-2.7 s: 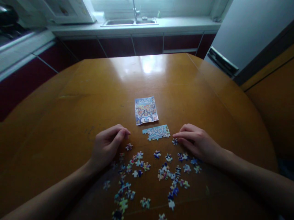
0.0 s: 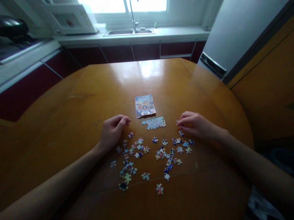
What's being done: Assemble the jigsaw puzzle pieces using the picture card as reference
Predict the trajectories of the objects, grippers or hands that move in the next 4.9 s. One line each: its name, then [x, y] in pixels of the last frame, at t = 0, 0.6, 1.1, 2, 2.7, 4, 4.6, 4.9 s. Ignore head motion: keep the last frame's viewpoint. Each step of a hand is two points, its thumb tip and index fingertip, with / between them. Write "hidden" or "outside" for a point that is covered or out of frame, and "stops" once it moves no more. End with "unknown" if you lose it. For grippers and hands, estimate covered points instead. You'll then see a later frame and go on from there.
pale multicolored puzzle piece: [134, 170] [134, 170] [134, 170] [134, 170] [134, 174] [163, 127] stops
left hand: [127, 118]/[130, 123] [127, 118]/[130, 122] [128, 119]/[131, 123] [128, 121]/[133, 125] [128, 121]/[133, 126] [157, 135]/[164, 130] stops
right hand: [180, 128]/[178, 129] [176, 143]/[175, 143] [178, 164]/[174, 164] [143, 173]/[147, 178] [139, 173]/[140, 177] [166, 126]/[164, 129] [167, 128]/[166, 131] [168, 128]/[166, 130]

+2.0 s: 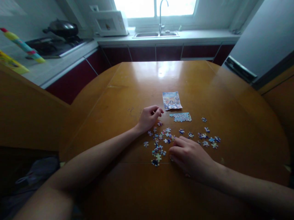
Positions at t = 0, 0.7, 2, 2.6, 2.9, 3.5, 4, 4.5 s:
pale multicolored puzzle piece: [163, 153] [163, 153] [189, 119] stops
left hand: [161, 109]/[163, 114] [162, 109]/[163, 114] [184, 125]/[190, 122] stops
right hand: [172, 154]/[175, 159] [168, 153]/[168, 156] [192, 119]/[190, 122] [193, 121]/[191, 124] stops

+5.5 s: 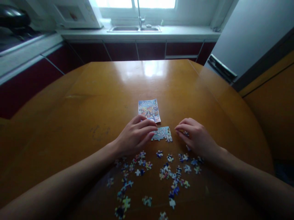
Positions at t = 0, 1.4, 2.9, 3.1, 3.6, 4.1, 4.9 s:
blue and white puzzle piece: [186, 133] [186, 133] [186, 133] [186, 133] [186, 133] [186, 133] [186, 143]
left hand: [154, 134]/[160, 132] [153, 140]/[156, 141] [148, 126]/[150, 128] [150, 128]/[152, 126] [148, 126]/[151, 121] [144, 122]/[148, 120] [145, 123]/[150, 121]
right hand: [178, 132]/[175, 133] [182, 126]/[177, 128] [171, 140]/[165, 128] [174, 133]/[170, 122] [183, 123]/[179, 116] [190, 119]/[189, 118] [186, 141]/[189, 145]

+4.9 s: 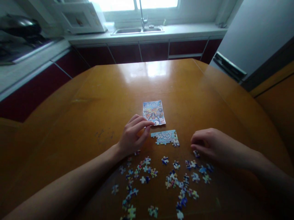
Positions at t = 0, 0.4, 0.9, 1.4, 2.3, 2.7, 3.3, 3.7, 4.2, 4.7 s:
blue and white puzzle piece: [193, 149] [193, 153] stops
left hand: [150, 127]/[155, 126] [151, 130]/[156, 127] [155, 134]/[162, 130] [143, 150]/[148, 146] [128, 157]/[132, 156] [131, 156]/[135, 155] [133, 157]/[136, 157] [129, 150]/[131, 150] [128, 144]/[129, 145] [128, 144]/[129, 145]
right hand: [193, 147]/[196, 151] [196, 152]/[198, 159] [195, 128]/[191, 129] [195, 125]/[191, 126] [193, 126]/[190, 126] [192, 128]/[189, 130] [192, 128]/[189, 130] [192, 127]/[189, 128] [194, 124]/[190, 124] [194, 124]/[190, 124]

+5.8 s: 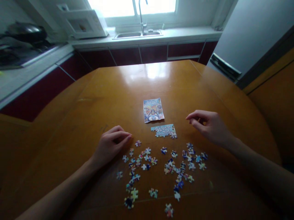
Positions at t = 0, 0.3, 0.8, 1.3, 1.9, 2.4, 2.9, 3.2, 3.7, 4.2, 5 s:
left hand: [131, 137]/[131, 138] [131, 137]/[131, 138] [131, 137]/[131, 139] [131, 136]/[131, 138] [131, 138]/[135, 135] [131, 141]/[133, 140] [133, 148]/[134, 142] [134, 151]/[134, 143] [124, 163]/[134, 144] [132, 166]/[141, 144] [132, 174]/[137, 177]
right hand: [190, 121]/[187, 122] [189, 122]/[186, 123] [189, 122]/[187, 123] [190, 118]/[187, 119] [184, 130]/[183, 131] [187, 120]/[185, 118] stops

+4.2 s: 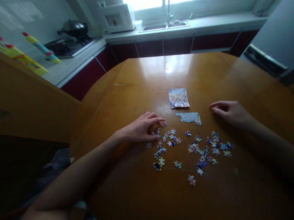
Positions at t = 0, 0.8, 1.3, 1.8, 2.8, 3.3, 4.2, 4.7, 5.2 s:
pink and yellow puzzle piece: [179, 141] [179, 141] [179, 141] [179, 141] [179, 141] [179, 141] [180, 141] [180, 141] [183, 136]
left hand: [159, 139]/[167, 122] [160, 144]/[164, 147] [157, 132]/[160, 133] [159, 135]/[165, 140] [164, 136]/[174, 133] [167, 145]/[179, 141] [171, 143]/[178, 140] [179, 140]/[184, 140] [181, 136]/[181, 136]

